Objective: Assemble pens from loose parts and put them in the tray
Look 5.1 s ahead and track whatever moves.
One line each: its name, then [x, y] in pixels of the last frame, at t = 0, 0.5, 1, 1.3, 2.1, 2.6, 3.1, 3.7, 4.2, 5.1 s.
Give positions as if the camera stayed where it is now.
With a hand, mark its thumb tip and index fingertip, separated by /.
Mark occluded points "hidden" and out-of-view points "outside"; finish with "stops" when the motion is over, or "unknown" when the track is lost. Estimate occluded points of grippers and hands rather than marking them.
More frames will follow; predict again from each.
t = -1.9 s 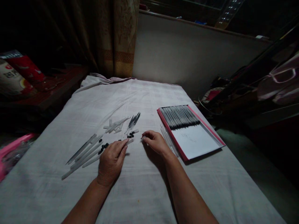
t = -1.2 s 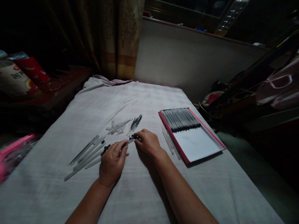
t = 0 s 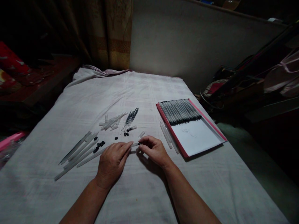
translucent pen barrel: [127, 147] [126, 148] [127, 149] [127, 148] [127, 149] [127, 148] [128, 149] [126, 145] [123, 142] [121, 148]
left hand: [130, 151]/[133, 143] [130, 151]/[133, 144] [130, 151]/[134, 145] [130, 151]/[134, 145] [131, 151]/[133, 145] [131, 151]/[133, 145] [132, 152]/[134, 146] [130, 151]/[134, 144] [120, 140]/[121, 139] [127, 148]/[131, 139]
right hand: [138, 147]/[139, 144] [140, 146]/[138, 147] [140, 147]/[139, 145] [140, 146]/[140, 149] [140, 148]/[138, 145] [140, 147]/[138, 147] [140, 145]/[143, 153] [140, 143]/[144, 152] [140, 142]/[141, 152] [143, 137]/[143, 138]

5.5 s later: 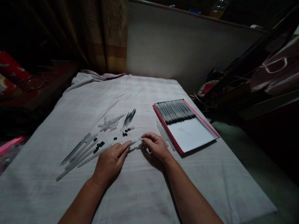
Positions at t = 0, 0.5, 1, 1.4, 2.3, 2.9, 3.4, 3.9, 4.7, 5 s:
translucent pen barrel: [124, 147] [124, 149] [125, 151] [128, 147] [161, 111] [164, 111] hidden hidden hidden hidden
clear pen cap: [141, 139] [138, 142] [136, 146] [139, 140] [167, 96] hidden hidden hidden hidden hidden
translucent pen barrel: [115, 119] [115, 119] [115, 119] [115, 119] [115, 119] [115, 119] [115, 119] [112, 122] [106, 138] [97, 137]
left hand: [127, 150]/[131, 143] [128, 152]/[132, 144] [129, 152]/[133, 147] [131, 150]/[134, 145] [128, 147]/[130, 144] [126, 146]/[129, 143] [120, 144]/[121, 150] [94, 136]/[99, 141] [106, 136]/[109, 136] [99, 136]/[105, 140]
right hand: [143, 139]/[141, 139] [141, 142]/[139, 141] [138, 144]/[136, 146] [137, 141]/[137, 140] [158, 111]/[155, 112] [163, 112]/[164, 111] [139, 123]/[136, 122] [123, 120]/[120, 118] [117, 144]/[114, 141] [126, 128]/[124, 128]

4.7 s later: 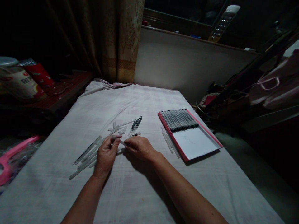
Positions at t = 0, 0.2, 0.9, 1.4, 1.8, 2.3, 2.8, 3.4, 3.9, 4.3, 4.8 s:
translucent pen barrel: [119, 141] [113, 138] [118, 146] [125, 149] [126, 148] [126, 150] [126, 149] [126, 150] [127, 150] [129, 150] [130, 151]
black ink refill: hidden hidden [140, 123] [149, 132] [146, 135] [138, 142] hidden hidden hidden hidden hidden
clear pen cap: [139, 133] [139, 133] [139, 133] [139, 133] [139, 133] [139, 133] [139, 133] [139, 133] [142, 142] [142, 147] [140, 148]
left hand: [119, 138]/[120, 138] [114, 138]/[117, 142] [124, 143]/[126, 140] [132, 148]/[133, 141] [132, 149]/[134, 142] [133, 150]/[134, 144] [131, 148]/[133, 142] [132, 149]/[133, 143] [133, 150]/[134, 144] [134, 150]/[135, 144] [136, 153]/[137, 147]
right hand: [126, 147]/[123, 144] [135, 133]/[132, 132] [138, 129]/[137, 129] [158, 124]/[161, 121] [157, 128]/[161, 125] [152, 132]/[152, 131] [137, 144]/[133, 137] [140, 135]/[138, 134] [145, 140]/[140, 134] [146, 148]/[142, 148] [146, 149]/[141, 148]

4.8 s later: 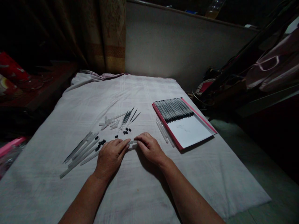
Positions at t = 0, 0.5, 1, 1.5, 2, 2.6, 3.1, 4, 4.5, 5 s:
black pen end plug: [130, 130] [130, 130] [130, 130] [130, 129] [134, 136] [134, 139] [134, 142] stops
left hand: [128, 147]/[130, 141] [128, 147]/[130, 141] [126, 145]/[127, 139] [122, 142]/[122, 138] [125, 144]/[127, 139] [128, 146]/[129, 141] [129, 147]/[130, 142] stops
right hand: [139, 142]/[134, 142] [139, 144]/[133, 142] [140, 140]/[136, 139] [130, 132]/[129, 130] [134, 137]/[133, 134] [134, 141]/[132, 140] [136, 143]/[133, 141] [137, 143]/[134, 141] [136, 144]/[134, 143] [136, 143]/[134, 145]

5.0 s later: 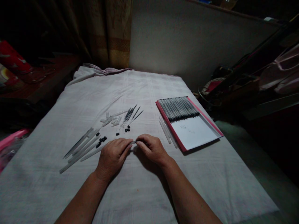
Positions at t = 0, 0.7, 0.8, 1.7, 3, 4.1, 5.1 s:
translucent pen barrel: [125, 144] [128, 131] [122, 136] [122, 140] [127, 148] [137, 134] [187, 107]
clear pen cap: hidden hidden hidden [144, 141] [138, 144] [147, 123] hidden
black pen end plug: [136, 142] [144, 133] [138, 137] hidden hidden hidden hidden
left hand: [131, 146]/[132, 142] [124, 136]/[124, 136] [119, 134]/[120, 134] [127, 141]/[127, 137] [132, 148]/[134, 146] [130, 144]/[132, 141] [130, 144]/[131, 143]
right hand: [138, 142]/[136, 144] [146, 134]/[144, 135] [140, 139]/[138, 140] [146, 142]/[145, 142] [142, 143]/[138, 142] [131, 139]/[131, 138] [185, 108]/[186, 106]

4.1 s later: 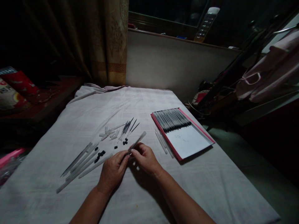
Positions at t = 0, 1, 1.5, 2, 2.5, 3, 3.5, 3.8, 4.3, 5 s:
translucent pen barrel: [135, 145] [180, 118] stops
translucent pen barrel: [118, 127] [118, 127] [118, 127] [118, 127] [114, 129] [112, 147] [100, 145] [98, 145] [103, 145] [108, 149]
left hand: [129, 156]/[131, 153] [128, 156]/[130, 155] [128, 156]/[130, 156] [126, 156]/[129, 157] [125, 154]/[126, 159] [114, 145]/[116, 143] [103, 145]/[108, 148] [100, 144]/[106, 148] [105, 144]/[109, 146] [111, 148]/[116, 145]
right hand: [129, 151]/[129, 151] [178, 119]/[179, 117] [178, 117]/[178, 118] [137, 124]/[136, 124] [122, 125]/[122, 125] [123, 150]/[122, 149] [127, 135]/[126, 134] [122, 134]/[121, 134] [123, 136]/[122, 137] [122, 137]/[121, 138]

